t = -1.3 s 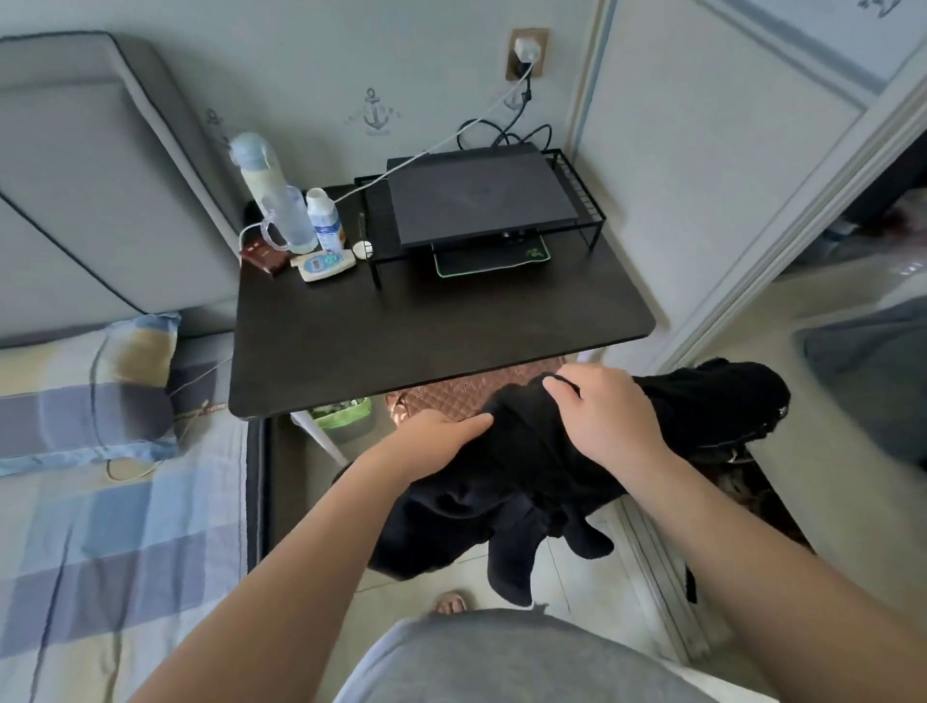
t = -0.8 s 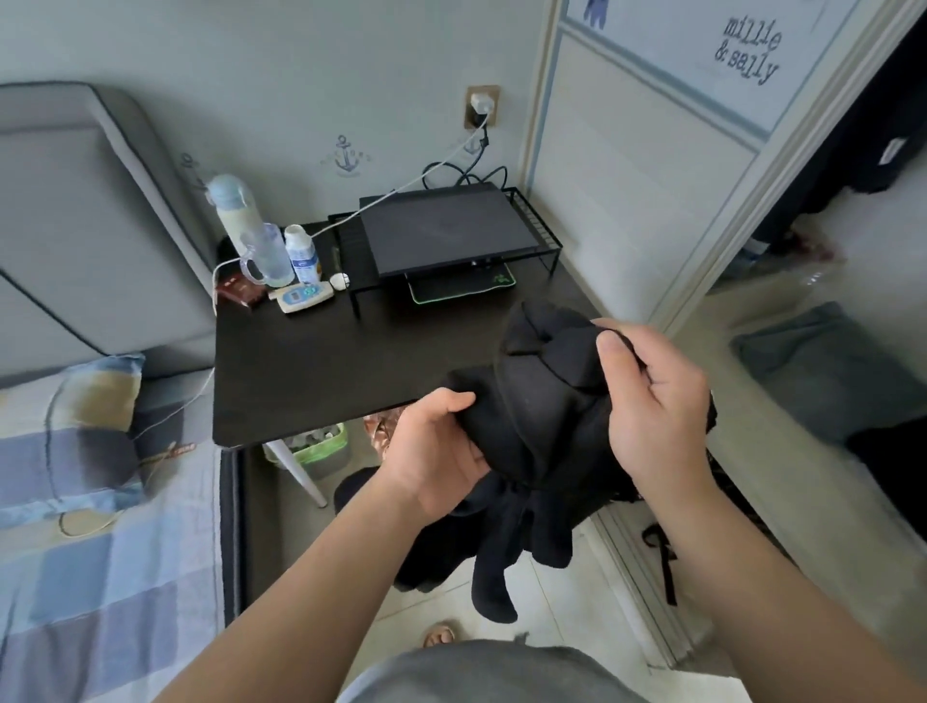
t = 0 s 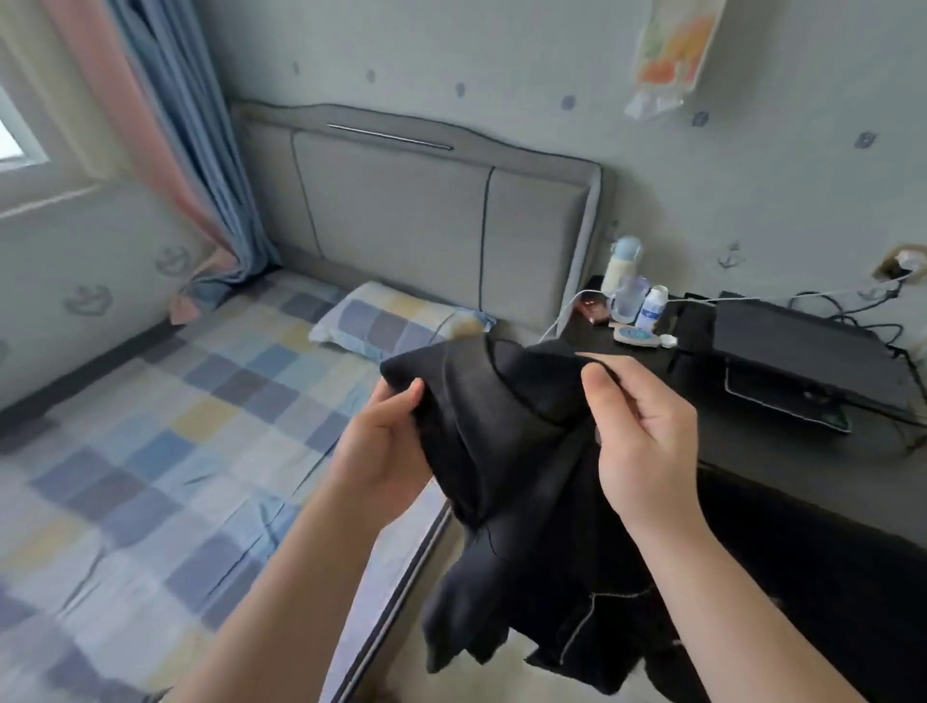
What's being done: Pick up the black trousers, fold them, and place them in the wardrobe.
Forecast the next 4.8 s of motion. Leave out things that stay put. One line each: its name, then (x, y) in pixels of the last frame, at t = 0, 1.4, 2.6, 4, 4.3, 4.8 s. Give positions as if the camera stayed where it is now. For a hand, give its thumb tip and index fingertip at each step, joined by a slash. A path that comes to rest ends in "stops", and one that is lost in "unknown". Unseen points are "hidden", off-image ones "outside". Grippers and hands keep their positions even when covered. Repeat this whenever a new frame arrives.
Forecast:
black trousers: (514, 464) (4, 607) (59, 502) (50, 506) (40, 520) (61, 491)
left hand: (433, 390)/(448, 364) outside outside outside outside (17, 471)/(34, 471)
right hand: (587, 371)/(562, 371) (33, 551)/(7, 550) (60, 401)/(71, 405) (35, 355)/(31, 395) (49, 484)/(42, 482) outside

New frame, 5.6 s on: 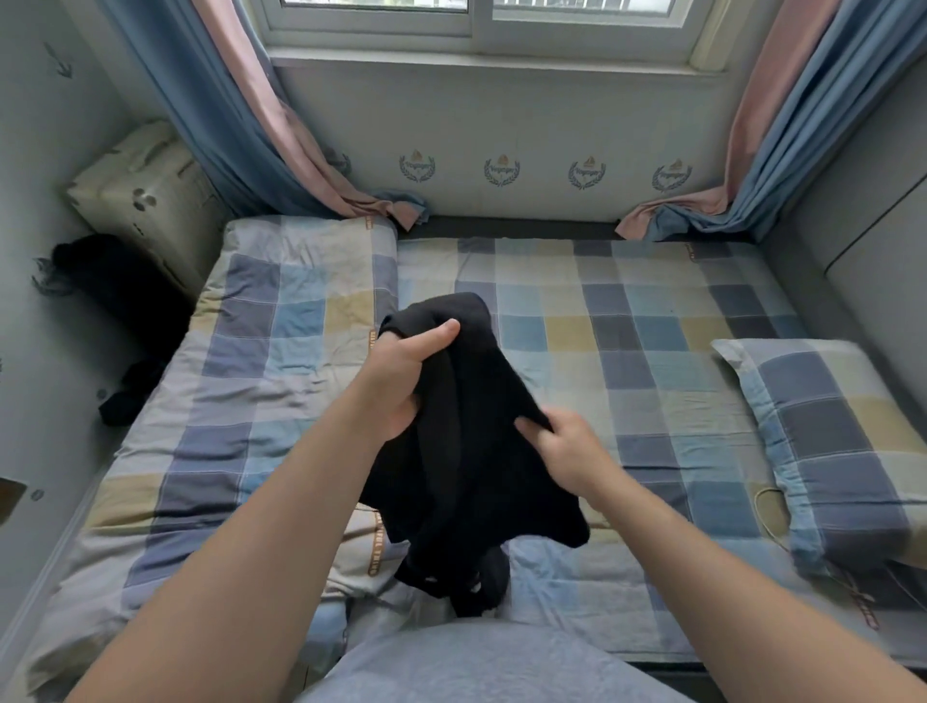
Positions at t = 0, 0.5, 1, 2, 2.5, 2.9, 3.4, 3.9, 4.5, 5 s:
black trousers: (471, 449) (509, 427) (472, 455) (515, 458) (507, 448) (496, 441) (477, 446) (477, 469) (480, 472) (473, 420)
left hand: (459, 323)/(467, 323) (532, 461)/(500, 375) (482, 365)/(489, 368) (405, 359)/(413, 359) (456, 329)/(479, 329) (399, 336)/(419, 332) (314, 417)/(311, 404) (359, 410)/(342, 400) (312, 432)/(328, 413) (341, 356)/(336, 352)
right hand: (515, 416)/(509, 431) (542, 313)/(527, 317) (543, 338)/(518, 343) (571, 368)/(560, 380) (558, 340)/(541, 330) (621, 383)/(602, 380) (667, 403)/(643, 397) (630, 426)/(624, 425) (672, 432)/(648, 418) (656, 358)/(639, 346)

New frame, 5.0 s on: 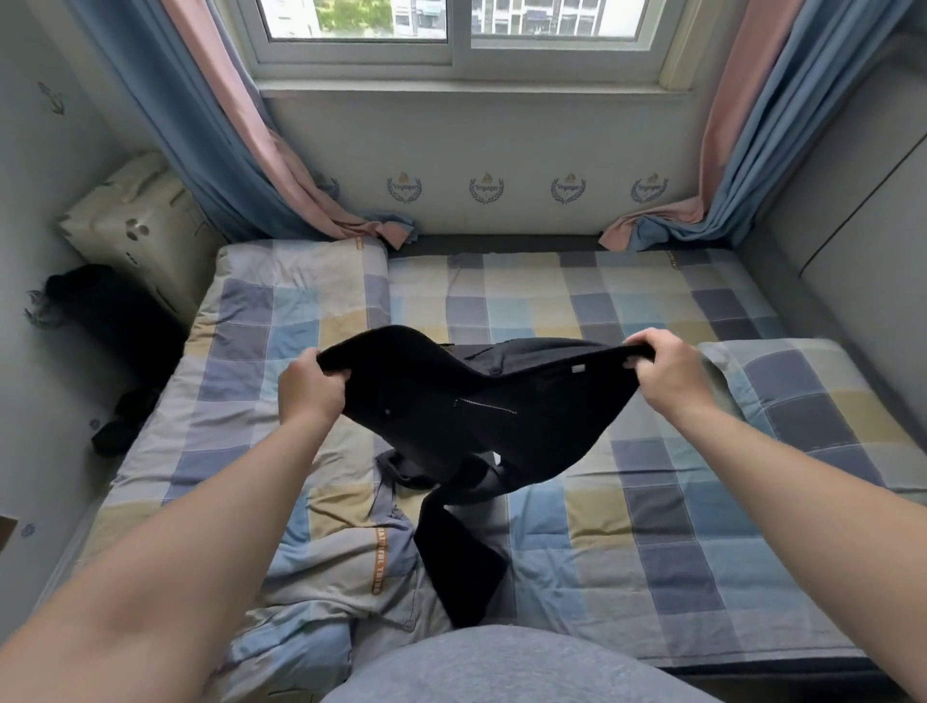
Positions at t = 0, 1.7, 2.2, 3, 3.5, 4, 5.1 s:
black trousers: (471, 428) outside outside outside hidden hidden (270, 408)

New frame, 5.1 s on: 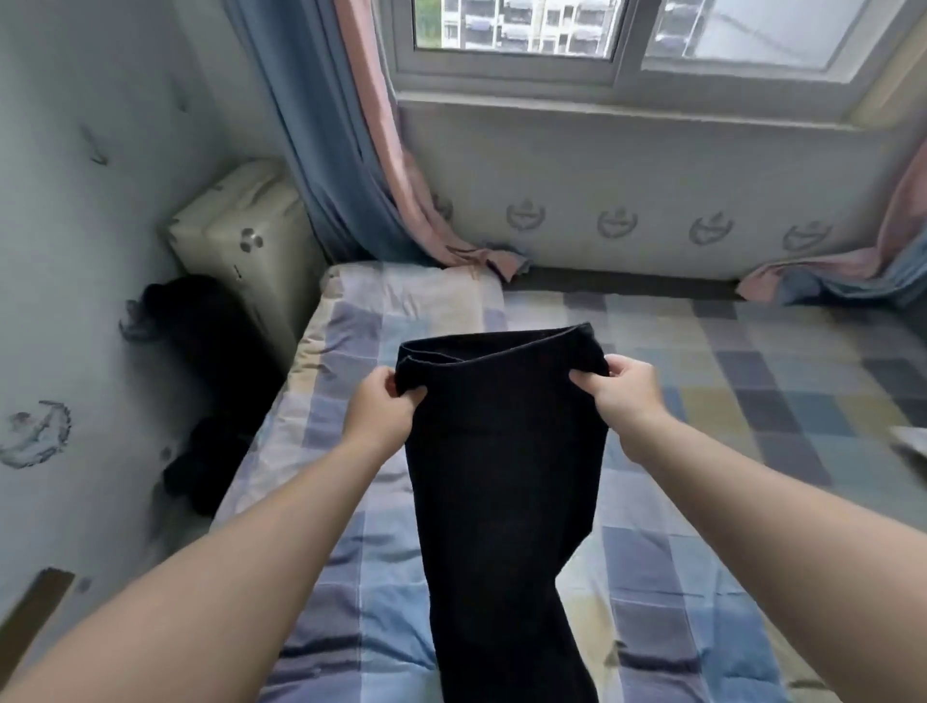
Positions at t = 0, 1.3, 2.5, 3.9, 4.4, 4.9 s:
black trousers: (500, 522) (492, 596) outside outside outside outside
left hand: (421, 386)/(413, 390) outside/(477, 661) outside outside outside outside
right hand: (567, 372)/(569, 374) (549, 669)/(553, 618) outside outside outside outside

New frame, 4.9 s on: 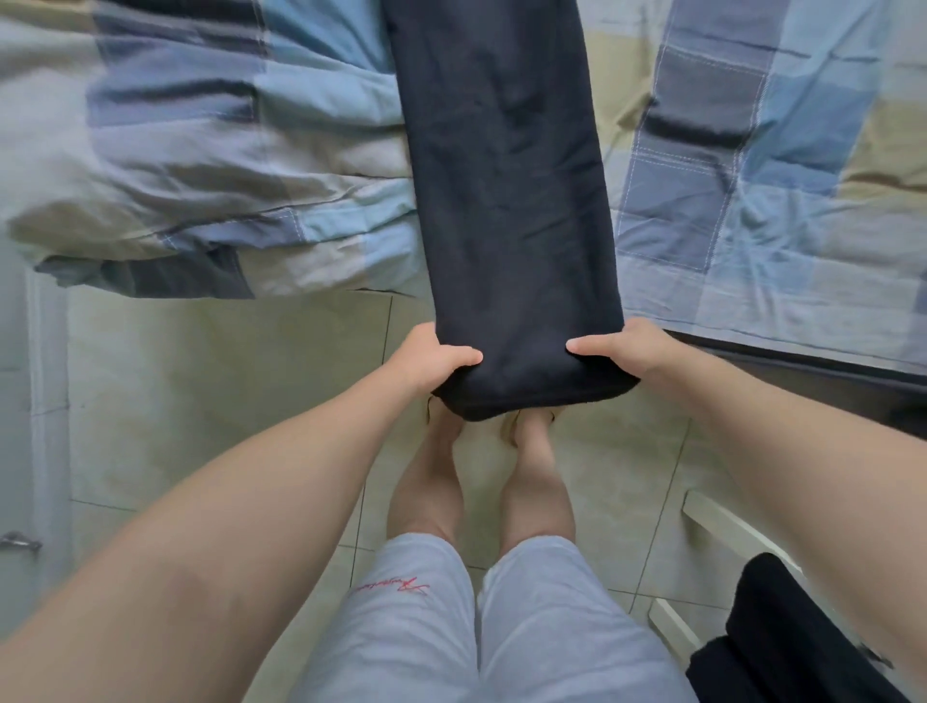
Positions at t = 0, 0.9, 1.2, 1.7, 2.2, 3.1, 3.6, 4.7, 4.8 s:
black trousers: (507, 188) (436, 422) (444, 668) (459, 693) outside outside outside outside outside
left hand: (478, 355)/(472, 336) (327, 598)/(353, 578) outside outside (194, 97)/(264, 146) outside (397, 4)/(409, 26) (400, 151)/(388, 170) (393, 179)/(382, 204)
right hand: (564, 345)/(579, 343) (617, 643)/(604, 604) outside outside (628, 70)/(608, 117) outside outside/(556, 28) (526, 164)/(534, 182) (525, 193)/(532, 214)

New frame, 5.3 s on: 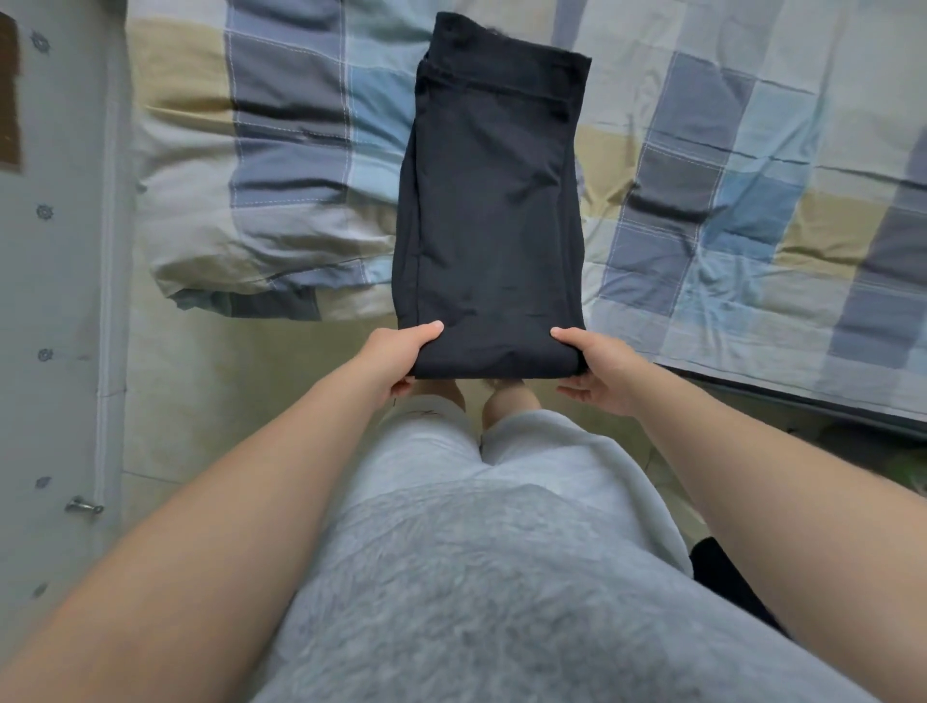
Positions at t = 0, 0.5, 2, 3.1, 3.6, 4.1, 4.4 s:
black trousers: (492, 210) (503, 125) (500, 132) (755, 466) outside outside outside
left hand: (440, 323)/(429, 343) (436, 134)/(434, 148) (476, 117)/(458, 127) (733, 395)/(704, 329) outside outside outside
right hand: (547, 333)/(550, 339) (586, 168)/(575, 174) (536, 124)/(545, 137) (784, 507)/(829, 489) outside outside outside

